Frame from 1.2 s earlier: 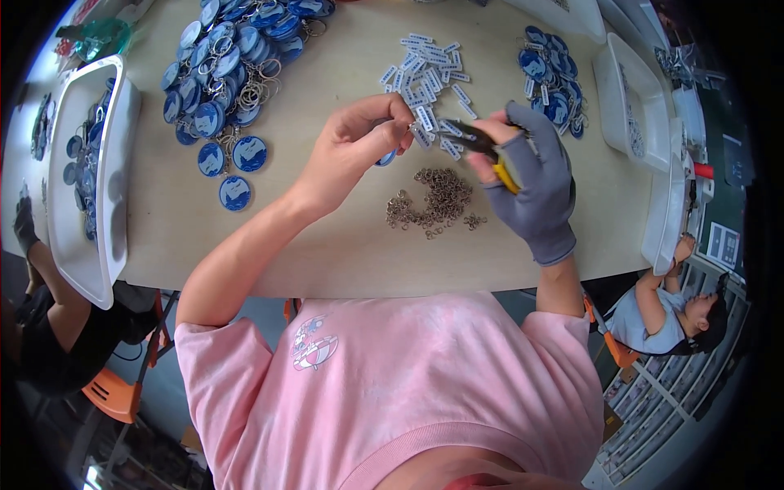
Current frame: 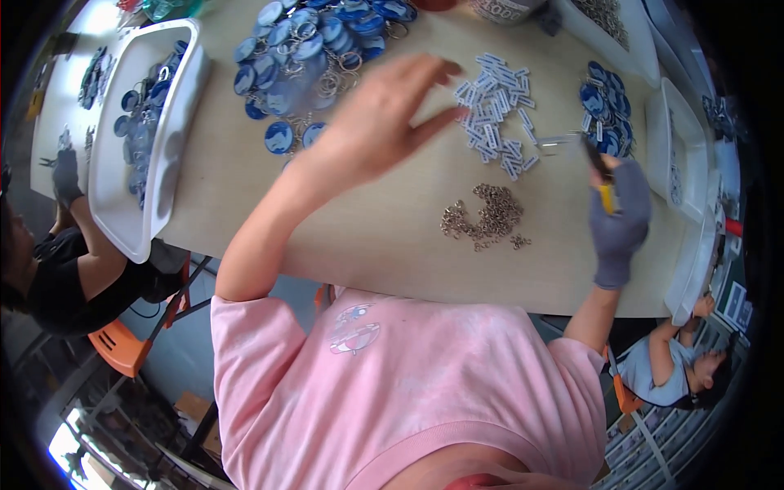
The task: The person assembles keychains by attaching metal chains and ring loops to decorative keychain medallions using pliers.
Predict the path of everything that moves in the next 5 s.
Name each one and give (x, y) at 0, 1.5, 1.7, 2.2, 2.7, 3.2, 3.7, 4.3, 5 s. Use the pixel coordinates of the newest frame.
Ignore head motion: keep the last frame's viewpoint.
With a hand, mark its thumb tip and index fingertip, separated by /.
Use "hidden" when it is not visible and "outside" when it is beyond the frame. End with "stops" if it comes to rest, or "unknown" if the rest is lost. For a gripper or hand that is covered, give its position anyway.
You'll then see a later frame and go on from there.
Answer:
yellow-handled pliers: (600, 171) (542, 223) (529, 243) (540, 241) (576, 166) (565, 157) (544, 152) (554, 149) (547, 192)
blue medallion keychain: hidden (305, 58) (404, 89) (488, 167) (511, 141) (503, 145) (511, 125) (535, 119) (527, 162)
small metal jump ring: hidden hidden hidden (525, 222) (538, 162) (523, 151) hidden hidden hidden
left hand: (443, 107)/(442, 83) (296, 6)/(315, 18) (374, 32)/(401, 48) (489, 126)/(499, 121) (518, 147)/(521, 121) (514, 121)/(516, 95) (506, 128)/(512, 99) (521, 136)/(527, 104) (519, 141)/(530, 111)
right hand: (595, 170)/(603, 158) (531, 227)/(544, 216) (520, 246)/(531, 231) (513, 242)/(527, 228) (542, 165)/(547, 157) (530, 159)/(535, 146) (520, 154)/(541, 135) (524, 148)/(546, 138) (541, 160)/(555, 169)

